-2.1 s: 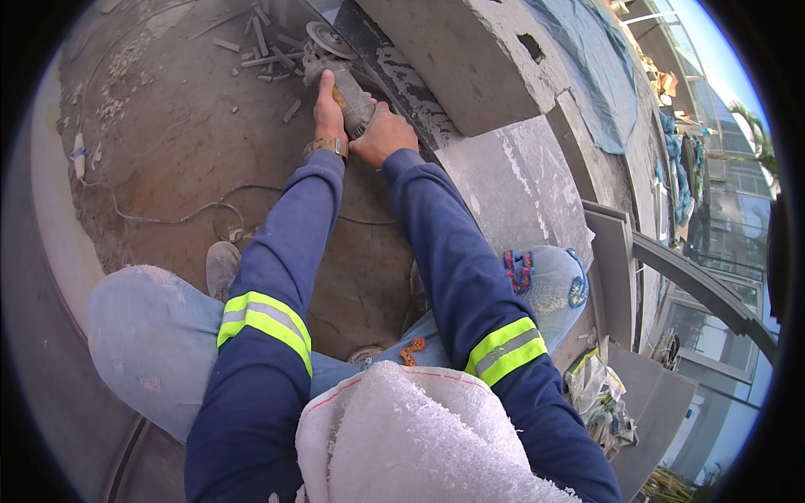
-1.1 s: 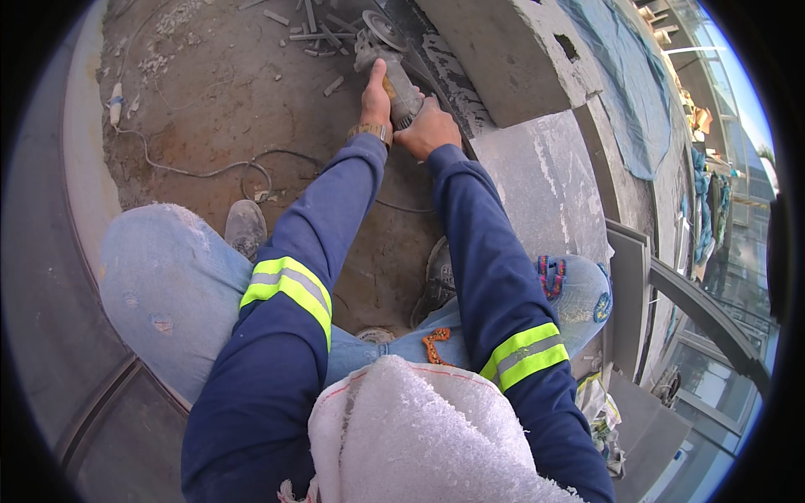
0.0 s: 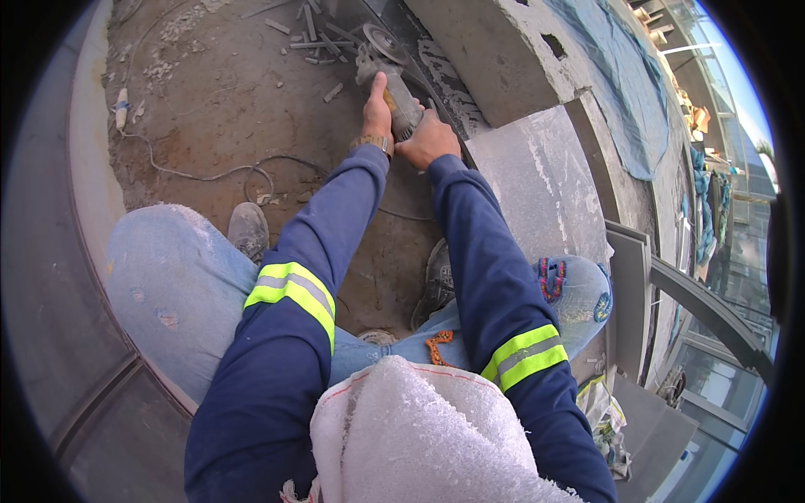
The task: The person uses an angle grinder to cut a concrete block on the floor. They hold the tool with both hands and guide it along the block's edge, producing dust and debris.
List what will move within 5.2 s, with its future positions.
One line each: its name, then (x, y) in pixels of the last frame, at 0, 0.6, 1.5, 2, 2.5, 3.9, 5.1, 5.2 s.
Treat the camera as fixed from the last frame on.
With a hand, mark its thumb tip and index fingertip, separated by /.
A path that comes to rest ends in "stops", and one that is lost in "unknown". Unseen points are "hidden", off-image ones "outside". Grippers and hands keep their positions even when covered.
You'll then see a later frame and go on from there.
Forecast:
dusty angle grinder: (392, 83) (391, 81) (385, 74) (384, 69) (382, 65) (393, 83) stops
left hand: (376, 72)/(402, 86) (379, 75)/(398, 84) (374, 72)/(389, 79) (374, 67)/(388, 74) (371, 62)/(387, 68) (385, 79)/(400, 85) (381, 83)/(397, 88) (382, 86)/(398, 93)
right hand: (396, 145)/(427, 112) (388, 143)/(422, 115) (390, 133)/(420, 111) (387, 126)/(419, 105) (385, 121)/(416, 102) (395, 144)/(426, 117) (392, 153)/(424, 121) (393, 152)/(425, 122)

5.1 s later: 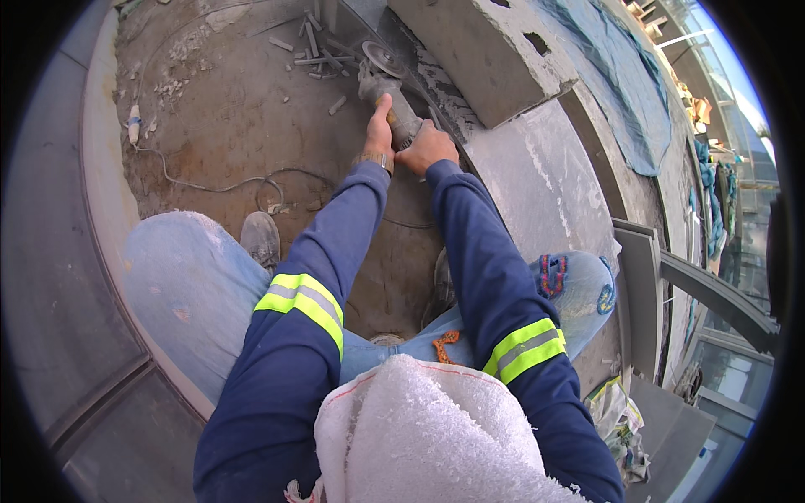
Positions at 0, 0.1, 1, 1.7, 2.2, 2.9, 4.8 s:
dusty angle grinder: (391, 97) (394, 99) (388, 86) (387, 81) (388, 86) (393, 95) (394, 92)
left hand: (383, 93)/(398, 98) (384, 97)/(400, 103) (380, 84)/(396, 90) (379, 77)/(393, 82) (378, 83)/(395, 88) (385, 92)/(401, 97) (385, 87)/(400, 93)
right hand: (395, 159)/(425, 128) (397, 159)/(426, 129) (390, 140)/(419, 113) (389, 132)/(418, 105) (391, 141)/(421, 114) (394, 155)/(427, 124) (397, 148)/(427, 120)

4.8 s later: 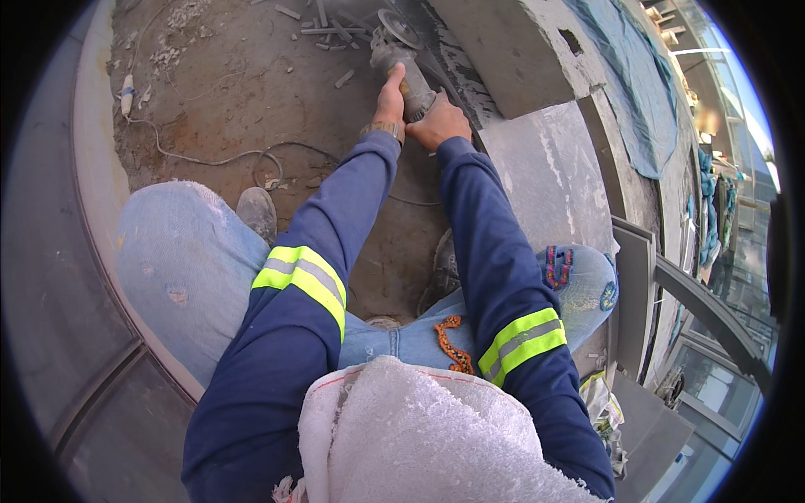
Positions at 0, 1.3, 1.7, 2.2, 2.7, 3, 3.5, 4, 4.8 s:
left hand: (395, 62)/(410, 70) (393, 58)/(407, 66) (383, 70)/(400, 83) (393, 69)/(411, 77) (398, 71)/(414, 79) (397, 72)/(413, 78) (398, 75)/(412, 81) (398, 70)/(412, 76) (392, 62)/(406, 67)
right hand: (405, 127)/(438, 99) (394, 123)/(429, 101) (402, 137)/(427, 112) (405, 135)/(438, 112) (408, 138)/(441, 116) (409, 139)/(441, 119) (410, 141)/(441, 117) (410, 135)/(441, 111) (405, 122)/(436, 97)

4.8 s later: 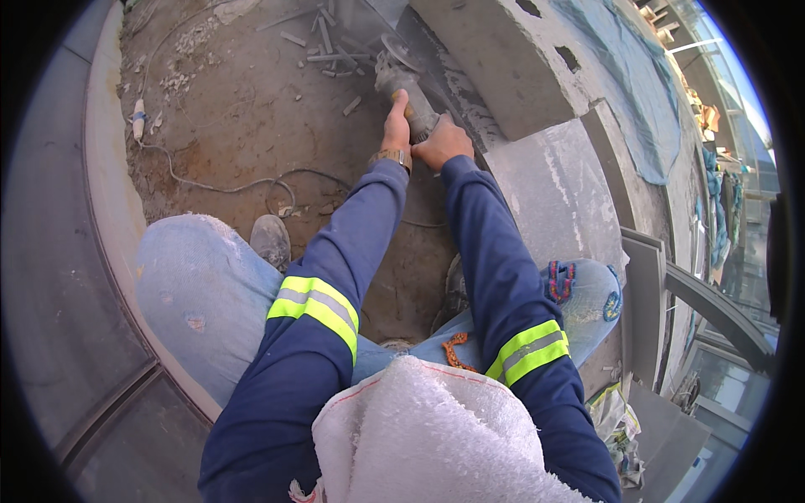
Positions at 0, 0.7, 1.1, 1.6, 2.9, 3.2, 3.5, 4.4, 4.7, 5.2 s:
dusty angle grinder: (406, 88) (408, 87) (410, 91) (414, 100) (418, 107) (418, 109) (419, 110) (420, 108) (419, 106) (413, 102)
left hand: (399, 90)/(412, 94) (395, 83)/(413, 88) (394, 83)/(419, 91) (400, 92)/(424, 101) (404, 99)/(428, 110) (404, 101)/(429, 111) (404, 101)/(429, 113) (406, 101)/(430, 113) (405, 98)/(429, 109) (401, 93)/(425, 104)
right hand: (414, 150)/(443, 124) (412, 145)/(441, 122) (412, 149)/(445, 118) (417, 162)/(449, 134) (421, 170)/(452, 144) (422, 172)/(453, 145) (422, 175)/(454, 146) (425, 175)/(454, 146) (423, 171)/(452, 145) (417, 165)/(449, 135)

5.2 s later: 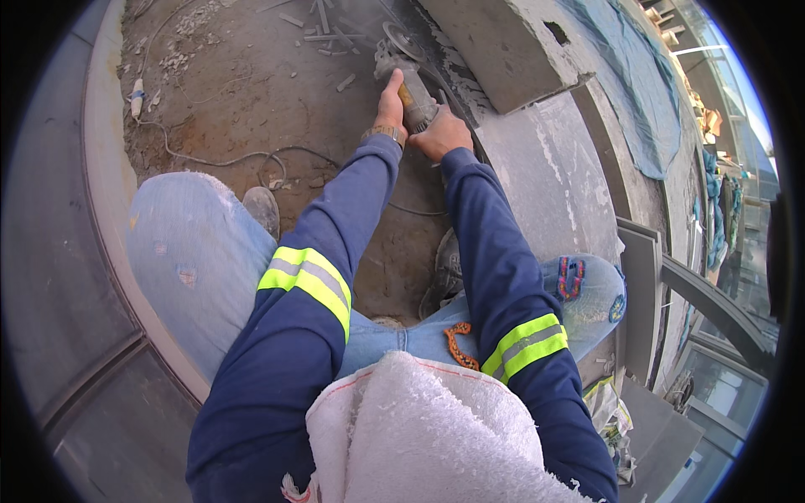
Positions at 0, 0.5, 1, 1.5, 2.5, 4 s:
right hand: (409, 137)/(441, 110) (408, 131)/(440, 103) (405, 123)/(437, 99) (405, 122)/(438, 97) (413, 144)/(443, 120) (417, 150)/(447, 127)

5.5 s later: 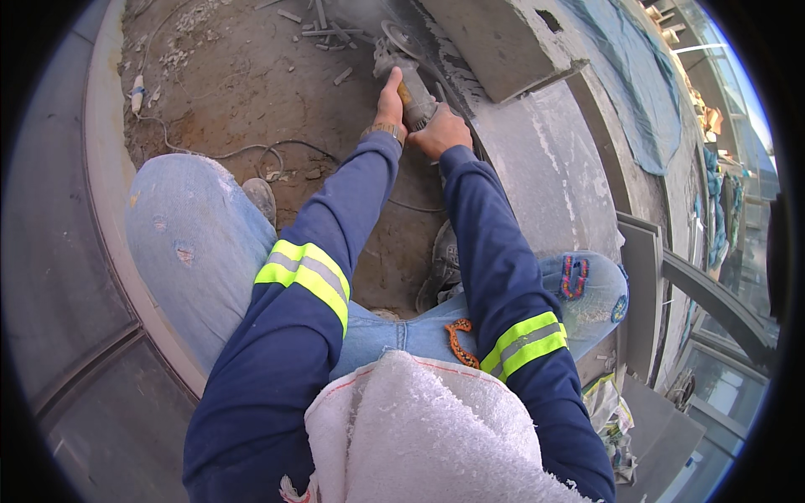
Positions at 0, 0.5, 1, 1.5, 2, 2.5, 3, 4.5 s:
right hand: (408, 134)/(440, 111) (407, 129)/(439, 107) (405, 123)/(437, 102) (402, 117)/(436, 97) (402, 123)/(436, 98) (407, 131)/(438, 104) (409, 137)/(439, 112) (414, 146)/(444, 118)

